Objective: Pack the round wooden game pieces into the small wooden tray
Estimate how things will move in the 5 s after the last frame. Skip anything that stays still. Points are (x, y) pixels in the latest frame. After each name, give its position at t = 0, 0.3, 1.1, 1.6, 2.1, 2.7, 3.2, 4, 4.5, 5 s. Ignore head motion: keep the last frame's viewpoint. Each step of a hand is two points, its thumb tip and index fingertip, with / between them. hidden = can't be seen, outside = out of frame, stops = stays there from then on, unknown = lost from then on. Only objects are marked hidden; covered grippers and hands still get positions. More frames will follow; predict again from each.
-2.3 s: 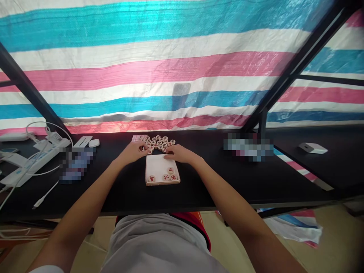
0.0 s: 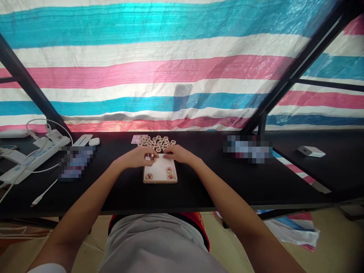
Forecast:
round wooden game piece: (152, 157) (141, 154) (142, 153) (143, 153) (143, 153) hidden hidden hidden hidden hidden
round wooden game piece: (169, 170) (169, 170) (169, 170) (166, 168) (135, 149) stops
round wooden game piece: (149, 176) (149, 176) (149, 176) (149, 176) (149, 176) (149, 176) (151, 177) (154, 171) (139, 156) (138, 153)
left hand: (153, 162)/(158, 160) (141, 159)/(144, 156) (154, 158)/(154, 160) (167, 172)/(167, 172) (139, 154)/(134, 154) (145, 155)/(137, 156) (152, 180)/(155, 176) (154, 176)/(158, 173) (139, 161)/(139, 159) (145, 153)/(145, 156)

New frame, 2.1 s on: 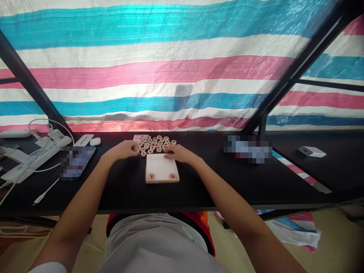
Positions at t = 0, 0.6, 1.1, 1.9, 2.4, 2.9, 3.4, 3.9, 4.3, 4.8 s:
round wooden game piece: (151, 177) (151, 177) (152, 176) (154, 170) (140, 155) (138, 153) stops
round wooden game piece: (172, 176) (172, 176) (172, 176) (172, 176) (172, 176) (172, 176) (171, 172) (155, 156) (143, 157) (143, 154)
left hand: (139, 153)/(134, 154) (145, 154)/(137, 155) (153, 180)/(155, 176) (155, 176)/(158, 172) (140, 161)/(139, 159) (146, 153)/(145, 155) (172, 174)/(172, 177) (156, 160)/(157, 158) (145, 164)/(140, 163) (144, 157)/(142, 159)

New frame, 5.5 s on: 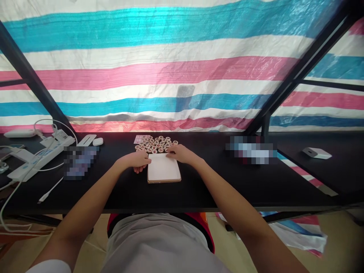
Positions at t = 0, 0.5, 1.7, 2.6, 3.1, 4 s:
folded white sheet with red grid: (139, 140) (139, 140) (144, 137) (141, 133) (139, 127) (142, 136)
left hand: (151, 163)/(143, 168) (136, 141)/(134, 143) (143, 141)/(140, 138) (141, 129)/(141, 130) (135, 121)/(136, 121) (143, 131)/(141, 135)

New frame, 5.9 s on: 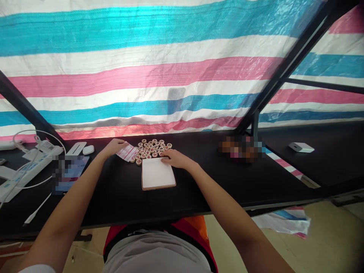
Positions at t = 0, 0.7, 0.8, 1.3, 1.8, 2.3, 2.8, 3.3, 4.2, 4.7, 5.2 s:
folded white sheet with red grid: (125, 156) (125, 154) (126, 153) (121, 146) (153, 173) (155, 173) (159, 175) stops
round wooden game piece: hidden hidden hidden hidden hidden hidden hidden hidden (168, 149) (166, 161) (166, 163)
right hand: (162, 160)/(161, 160) (162, 160)/(161, 161) (162, 160)/(161, 161) (162, 160)/(161, 161) (163, 160)/(162, 162) (162, 160)/(163, 162) (163, 159)/(164, 161) (163, 158)/(166, 160) (168, 153)/(171, 152) (165, 166)/(165, 164) (168, 154)/(166, 153)

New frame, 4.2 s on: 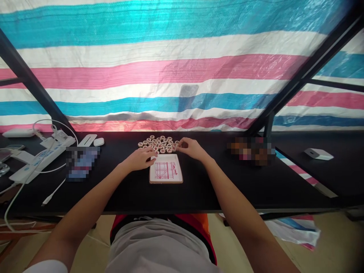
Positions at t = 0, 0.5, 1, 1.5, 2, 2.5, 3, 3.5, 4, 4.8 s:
round wooden game piece: (177, 146) (175, 157) stops
round wooden game piece: hidden hidden (175, 149) (177, 149) (174, 152) (169, 156) stops
left hand: (154, 159)/(157, 158) (156, 160)/(157, 161) (149, 152)/(149, 153) (155, 158)/(156, 160) (154, 159)/(152, 162) (154, 159)/(153, 162) (154, 159)/(153, 162) (149, 155)/(148, 156) (150, 155)/(150, 157) (155, 160)/(153, 162)
right hand: (176, 149)/(179, 149) (173, 162)/(173, 160) (177, 150)/(175, 150) (176, 152)/(175, 152) (173, 153)/(173, 150) (168, 158)/(168, 154) (168, 158)/(168, 158) (180, 148)/(174, 146) (178, 150)/(169, 148) (174, 149)/(174, 148)

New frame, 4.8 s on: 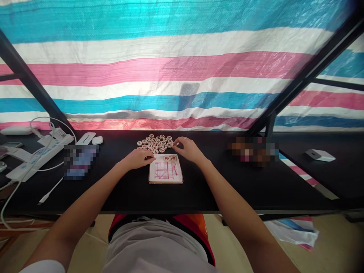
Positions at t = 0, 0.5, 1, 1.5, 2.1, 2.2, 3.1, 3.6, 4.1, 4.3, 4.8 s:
round wooden game piece: (146, 155) (146, 155) (146, 155) (146, 155) (147, 155) (147, 155) (155, 160) (155, 160) (155, 158) hidden hidden
round wooden game piece: (172, 146) (161, 156) stops
left hand: (154, 159)/(152, 160) (154, 159)/(152, 161) (154, 158)/(151, 161) (147, 151)/(146, 152) (147, 158)/(148, 156) (148, 159)/(150, 155) (157, 163)/(157, 159) (158, 163)/(159, 161) (156, 158)/(158, 159) stops
right hand: (173, 148)/(173, 147) (162, 160)/(161, 160) (161, 159)/(161, 159) (167, 149)/(166, 150) (168, 152)/(167, 153) stops

